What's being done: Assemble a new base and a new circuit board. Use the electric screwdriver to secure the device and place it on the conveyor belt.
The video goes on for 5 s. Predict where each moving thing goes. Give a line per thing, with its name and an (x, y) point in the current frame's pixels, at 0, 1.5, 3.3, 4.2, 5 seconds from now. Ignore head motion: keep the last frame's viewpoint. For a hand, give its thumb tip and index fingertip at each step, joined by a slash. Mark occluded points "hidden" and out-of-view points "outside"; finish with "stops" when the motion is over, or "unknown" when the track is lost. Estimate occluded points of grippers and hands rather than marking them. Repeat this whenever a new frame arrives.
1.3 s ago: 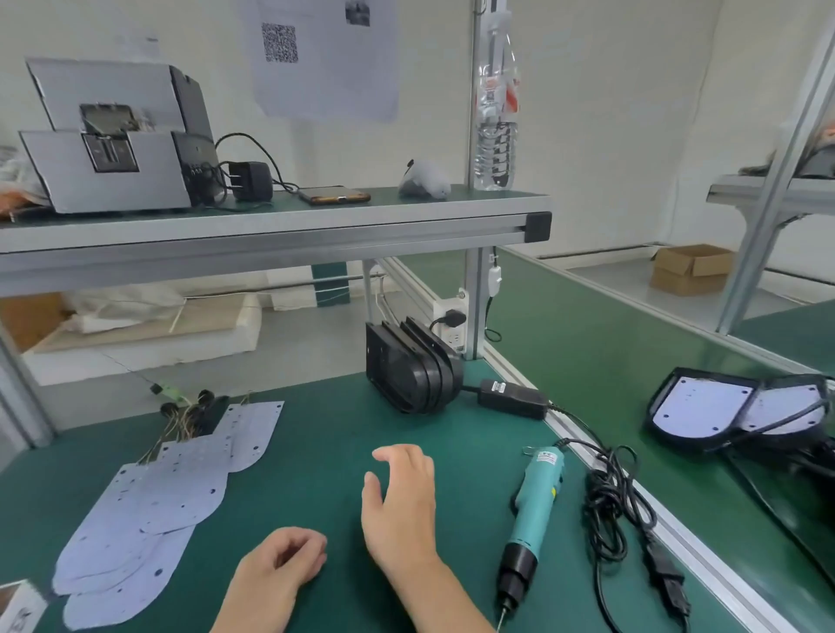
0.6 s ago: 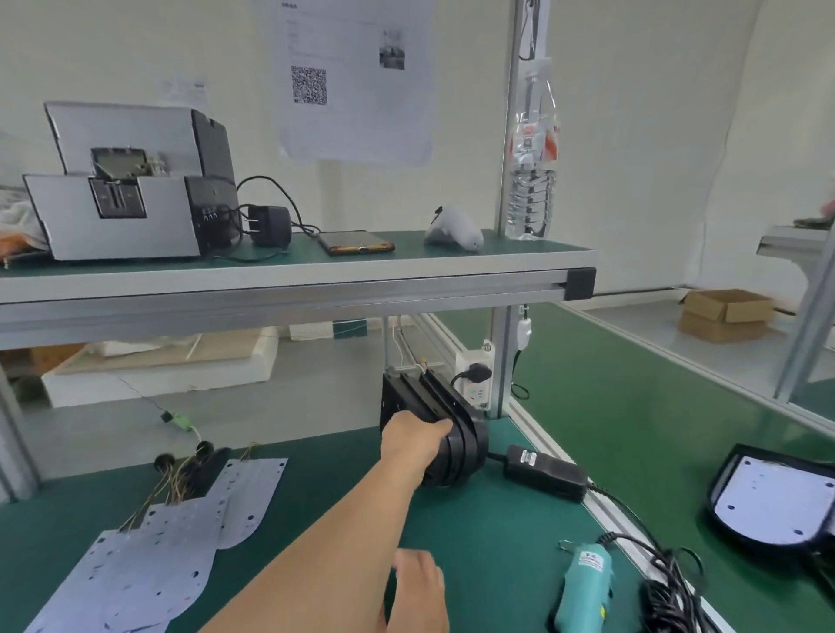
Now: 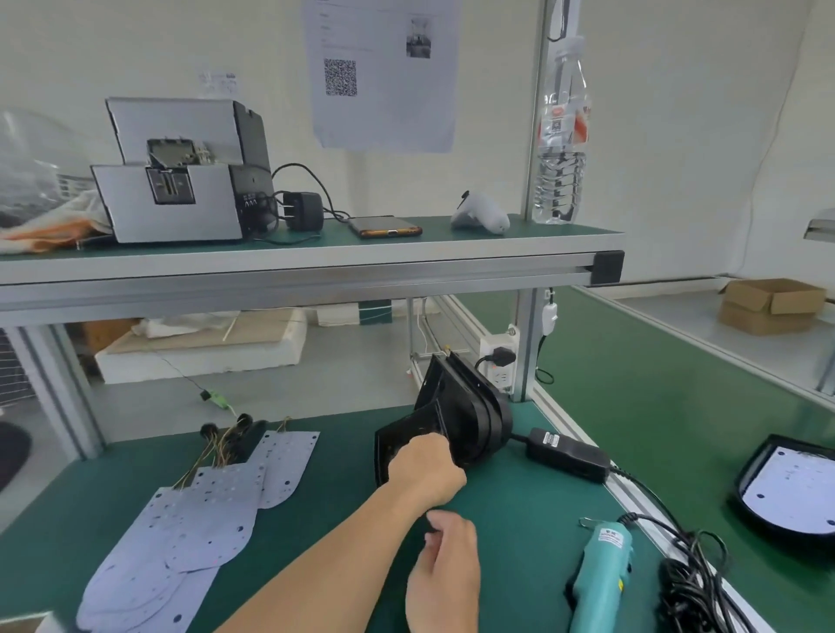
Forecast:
black plastic base: (406, 440) (337, 579) (375, 596) (277, 616) (248, 582)
white circuit board with cable: (213, 516) (211, 514) outside outside outside
left hand: (448, 472)/(442, 468) (208, 488)/(203, 493) outside (193, 568)/(254, 502) (204, 570)/(240, 535)
right hand: (448, 518)/(437, 511) (389, 551)/(375, 532) (381, 486)/(366, 493) (365, 539)/(346, 559) (466, 485)/(428, 497)

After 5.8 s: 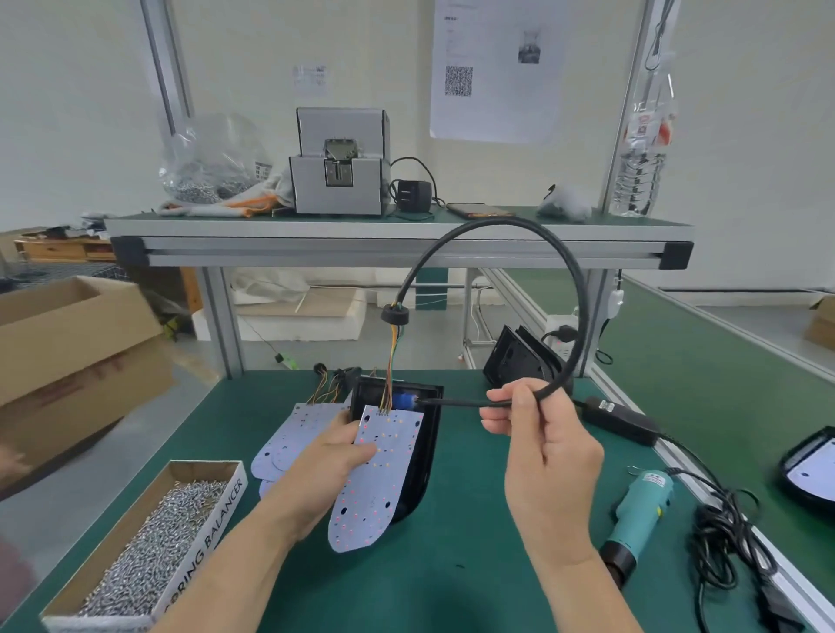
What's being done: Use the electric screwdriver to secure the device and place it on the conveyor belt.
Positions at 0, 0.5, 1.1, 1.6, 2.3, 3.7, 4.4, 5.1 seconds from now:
black plastic base: (416, 450) (447, 460) (446, 472) (440, 478) (416, 446) (439, 479) (427, 463) (447, 471)
white circuit board with cable: (374, 476) (393, 480) (365, 496) (367, 502) (351, 498) (379, 528) (379, 497) (390, 502)
left hand: (375, 445)/(405, 432) (389, 430)/(412, 423) (374, 430)/(398, 425) (356, 430)/(387, 435) (350, 434)/(377, 438) (398, 467)/(410, 487) (396, 445)/(379, 469) (402, 451)/(374, 475)
right hand: (525, 386)/(504, 392) (468, 427)/(457, 381) (478, 452)/(445, 441) (487, 316)/(471, 262) (452, 375)/(448, 372) (445, 422)/(457, 420) (449, 430)/(465, 433) (456, 407)/(423, 431)

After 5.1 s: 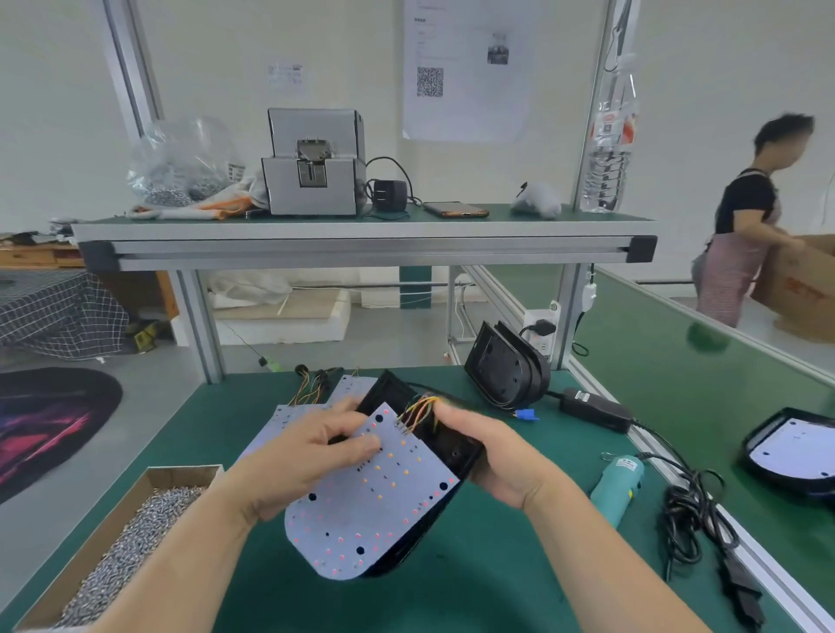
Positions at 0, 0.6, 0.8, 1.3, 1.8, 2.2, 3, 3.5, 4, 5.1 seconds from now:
black plastic base: (424, 463) (402, 455) (404, 465) (389, 483) (382, 482) (394, 480) (396, 495) (394, 500) (379, 519) (371, 545)
white circuit board with cable: (369, 496) (366, 491) (388, 476) (389, 486) (382, 485) (394, 480) (399, 496) (393, 500) (379, 519) hidden
left hand: (379, 446)/(353, 471) (379, 420)/(367, 452) (378, 403)/(389, 414) (400, 425)/(382, 402) (386, 425)/(364, 386) (394, 424)/(375, 392) (405, 428)/(395, 398) (394, 433)/(384, 405) (381, 463)/(364, 433) (278, 548)/(320, 494)
right hand: (432, 401)/(401, 426) (392, 455)/(429, 453) (412, 420)/(428, 428) (408, 422)/(413, 408) (426, 436)/(431, 418) (430, 410)/(431, 406) (410, 451)/(424, 453) (428, 426)/(429, 430) (457, 435)/(425, 442) (399, 479)/(395, 513)

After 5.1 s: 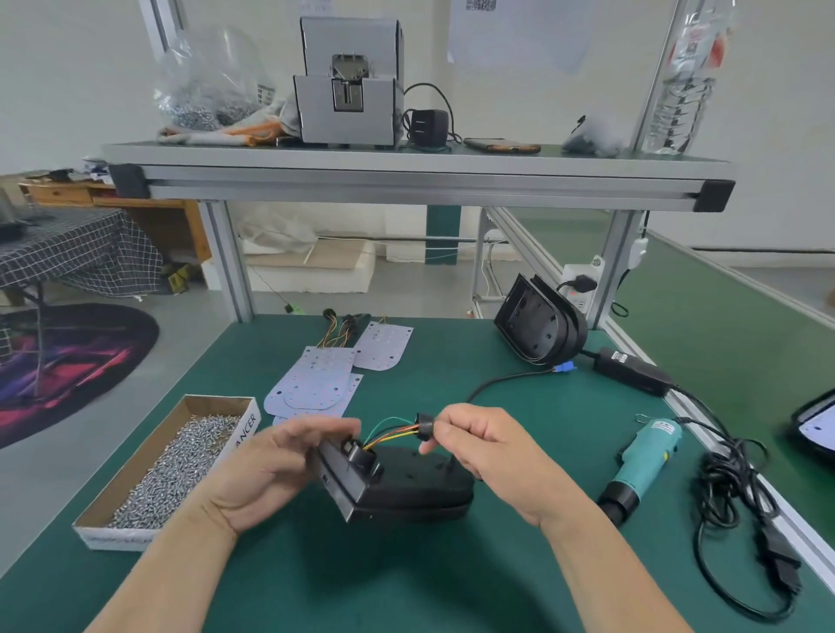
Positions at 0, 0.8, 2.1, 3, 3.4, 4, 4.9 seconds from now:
black plastic base: (398, 483) (392, 484) (386, 458) (394, 445) (397, 439) (443, 464) (452, 463)
left hand: (308, 477)/(350, 431) (385, 431)/(371, 449) (393, 390)/(405, 382) unknown
right hand: (432, 422)/(426, 454) (406, 388)/(424, 415) (435, 373)/(416, 382) (419, 386)/(415, 372) (429, 381)/(424, 370) (447, 400)/(443, 396) (473, 423)/(462, 416)

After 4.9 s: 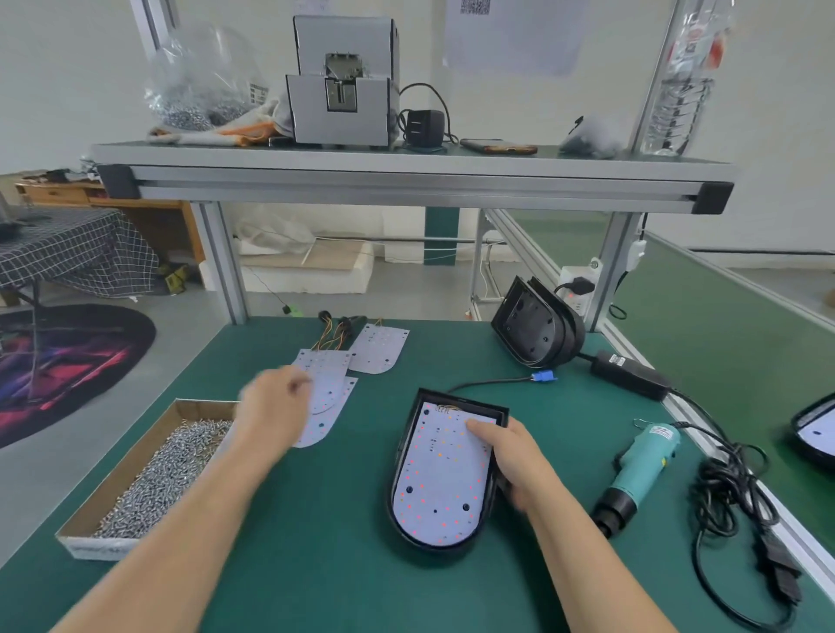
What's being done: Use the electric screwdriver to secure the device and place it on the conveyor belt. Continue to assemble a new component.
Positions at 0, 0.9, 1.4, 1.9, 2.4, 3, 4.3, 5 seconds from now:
teal electric screwdriver: (639, 471) (639, 471) (639, 471) (657, 461) (604, 396) (605, 357) (598, 334) (559, 344)
small silver screw: hidden hidden hidden hidden hidden (456, 439) (483, 421) hidden
left hand: (298, 389)/(313, 395) (184, 434)/(189, 447) (392, 406)/(398, 410) (428, 421)/(437, 417) (453, 431)/(463, 429) (451, 445)/(457, 441) (426, 432)/(380, 452) (452, 450)/(431, 457)
right hand: (469, 428)/(458, 421) (464, 436)/(454, 431) (519, 390)/(550, 402) (627, 456)/(630, 459) (589, 356)/(574, 351) (565, 329)/(574, 342) (563, 310)/(568, 333) (521, 330)/(529, 355)

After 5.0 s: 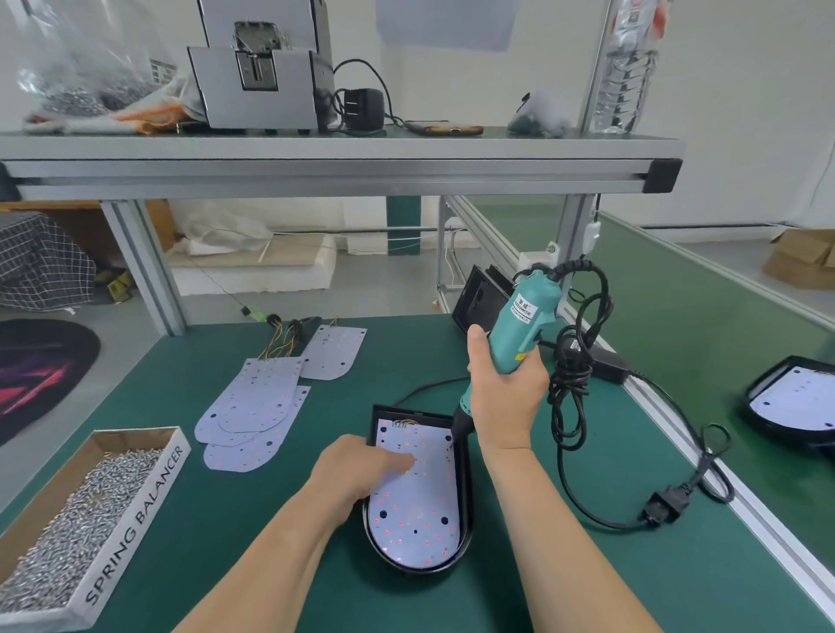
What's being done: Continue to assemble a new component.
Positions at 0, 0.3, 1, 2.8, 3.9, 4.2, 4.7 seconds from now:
teal electric screwdriver: (508, 347) (508, 346) (504, 348) (568, 430) (567, 430) (552, 404) (486, 412)
small silver screw: hidden hidden hidden (396, 484) (409, 486) (415, 490) (418, 533)
left hand: (411, 459)/(391, 467) (412, 459)/(394, 464) (411, 457)/(396, 463) (388, 504)/(402, 485) (404, 502)/(413, 481) (354, 453)/(322, 482) (412, 488)/(394, 485)
right hand: (475, 326)/(485, 352) (475, 325)/(486, 351) (469, 333)/(478, 359) (536, 370)/(530, 397) (542, 366)/(535, 392) (522, 352)/(516, 379) (447, 382)/(460, 418)

